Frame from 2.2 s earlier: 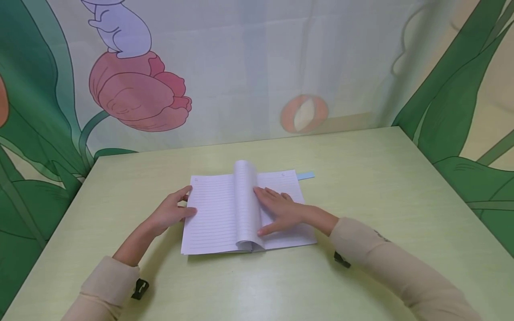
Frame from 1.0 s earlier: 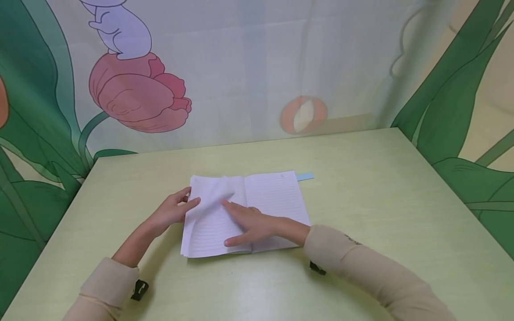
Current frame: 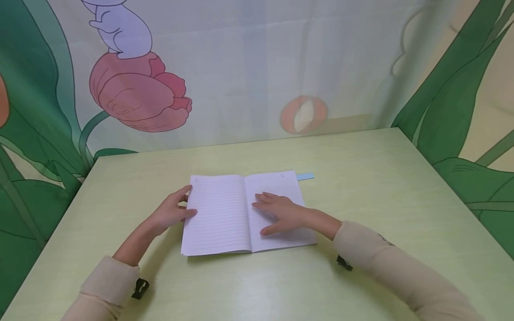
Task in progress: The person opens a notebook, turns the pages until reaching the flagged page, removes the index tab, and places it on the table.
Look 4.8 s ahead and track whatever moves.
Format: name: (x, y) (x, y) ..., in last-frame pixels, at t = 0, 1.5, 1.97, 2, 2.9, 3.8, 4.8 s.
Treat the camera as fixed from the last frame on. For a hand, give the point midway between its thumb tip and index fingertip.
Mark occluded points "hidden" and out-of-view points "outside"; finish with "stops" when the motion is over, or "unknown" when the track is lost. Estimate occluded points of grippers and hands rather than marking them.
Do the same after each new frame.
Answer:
right hand: (257, 214) (287, 196) unknown

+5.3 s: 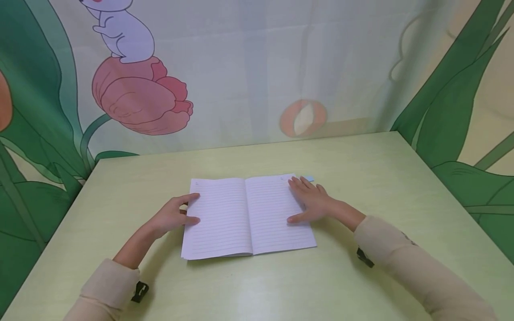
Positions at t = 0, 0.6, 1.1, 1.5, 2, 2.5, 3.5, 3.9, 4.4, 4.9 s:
left hand: (204, 203) (204, 204) (204, 204) (204, 204) (204, 204) (204, 198) (202, 191) (203, 197) stops

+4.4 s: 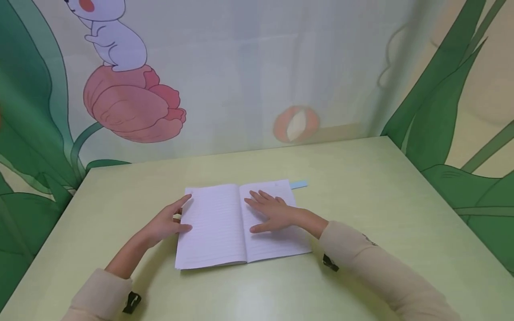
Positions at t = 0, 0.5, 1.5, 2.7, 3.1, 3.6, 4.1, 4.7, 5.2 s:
left hand: (197, 207) (198, 207) (197, 207) (197, 206) (198, 207) (198, 207) (195, 197) (192, 193) (197, 201)
right hand: (249, 209) (275, 200) (292, 212) unknown

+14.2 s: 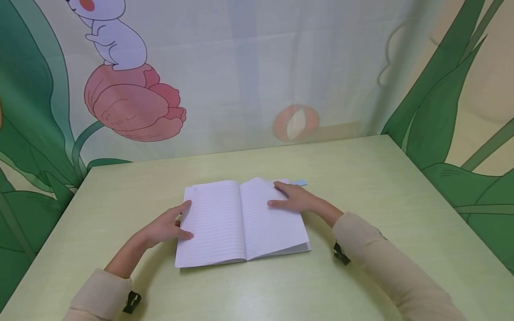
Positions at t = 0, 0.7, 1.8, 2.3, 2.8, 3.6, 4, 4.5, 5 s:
left hand: (197, 212) (198, 212) (197, 200) (199, 208) stops
right hand: (270, 190) (259, 197) (228, 203) (233, 205) (256, 206) unknown

